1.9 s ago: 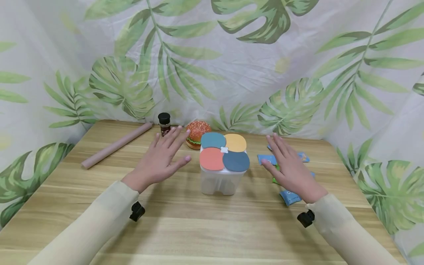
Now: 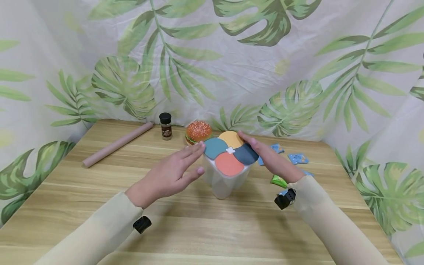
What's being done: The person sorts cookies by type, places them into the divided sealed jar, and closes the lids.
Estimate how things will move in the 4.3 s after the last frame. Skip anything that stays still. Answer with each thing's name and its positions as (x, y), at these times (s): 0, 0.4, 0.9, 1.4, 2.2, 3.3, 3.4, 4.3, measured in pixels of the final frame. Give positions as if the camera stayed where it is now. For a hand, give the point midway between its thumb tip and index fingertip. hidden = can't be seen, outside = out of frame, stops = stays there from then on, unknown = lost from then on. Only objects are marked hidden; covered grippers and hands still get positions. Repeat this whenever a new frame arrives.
left hand: (197, 158) (199, 155) (216, 164) (217, 164) (217, 164) (216, 157) stops
right hand: (236, 135) (235, 137) (230, 167) (230, 170) (231, 170) (234, 152) (235, 149) (234, 143)

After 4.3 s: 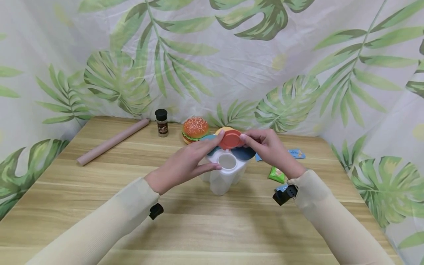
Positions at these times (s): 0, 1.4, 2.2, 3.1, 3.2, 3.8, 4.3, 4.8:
green cookie packet: (277, 174) (276, 172) (277, 171) (270, 147) (265, 144) (233, 147) (229, 152) (228, 157)
right hand: (231, 140) (265, 164) (267, 165) (261, 141) (257, 140) (228, 146) (222, 153) (219, 159)

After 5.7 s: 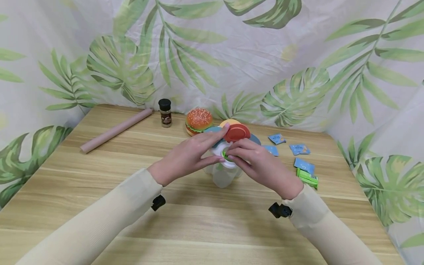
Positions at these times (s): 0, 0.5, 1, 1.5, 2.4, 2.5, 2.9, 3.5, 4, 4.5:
green cookie packet: (228, 158) (225, 171) stops
green cookie packet: (307, 178) (307, 178) (307, 178) (307, 177) (306, 177) (306, 177) (305, 176) (306, 175) (309, 171) (295, 157)
right hand: (220, 158) (220, 160) (226, 159) (270, 158) (293, 179) (292, 179) (292, 178) (292, 173) (298, 168) (287, 153)

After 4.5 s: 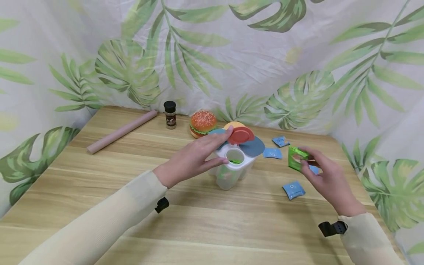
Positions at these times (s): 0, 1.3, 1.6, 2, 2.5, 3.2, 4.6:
green cookie packet: (299, 159) (239, 148) (237, 153) (234, 155) (232, 158) (233, 160) (234, 161)
left hand: (221, 146) (221, 146) (221, 147) (221, 146) (221, 146) (221, 147) (224, 138)
right hand: (291, 156) (237, 147) (233, 153) (231, 156) (229, 161) (226, 165) (240, 133)

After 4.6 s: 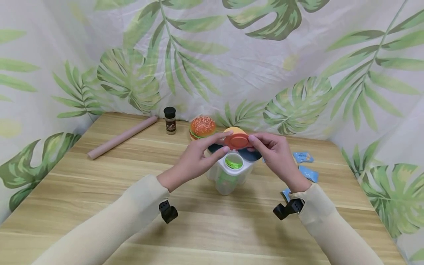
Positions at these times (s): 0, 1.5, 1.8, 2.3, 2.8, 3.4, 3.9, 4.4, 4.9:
left hand: (223, 142) (219, 158) (220, 159) (220, 158) (221, 159) (220, 160) (221, 158) (205, 139) (200, 151)
right hand: (238, 138) (233, 166) (233, 166) (233, 166) (233, 167) (232, 169) (232, 169) (251, 145) (253, 143)

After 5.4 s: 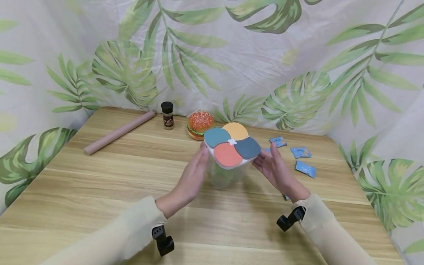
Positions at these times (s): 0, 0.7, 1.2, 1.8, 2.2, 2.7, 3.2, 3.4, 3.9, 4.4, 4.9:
left hand: (199, 143) (201, 126) (204, 123) (206, 122) (203, 119) (213, 140) (218, 160) (218, 159) stops
right hand: (251, 143) (249, 160) (246, 166) (244, 170) (243, 171) (243, 172) (234, 163) (231, 163) (232, 163) (233, 162) (234, 154)

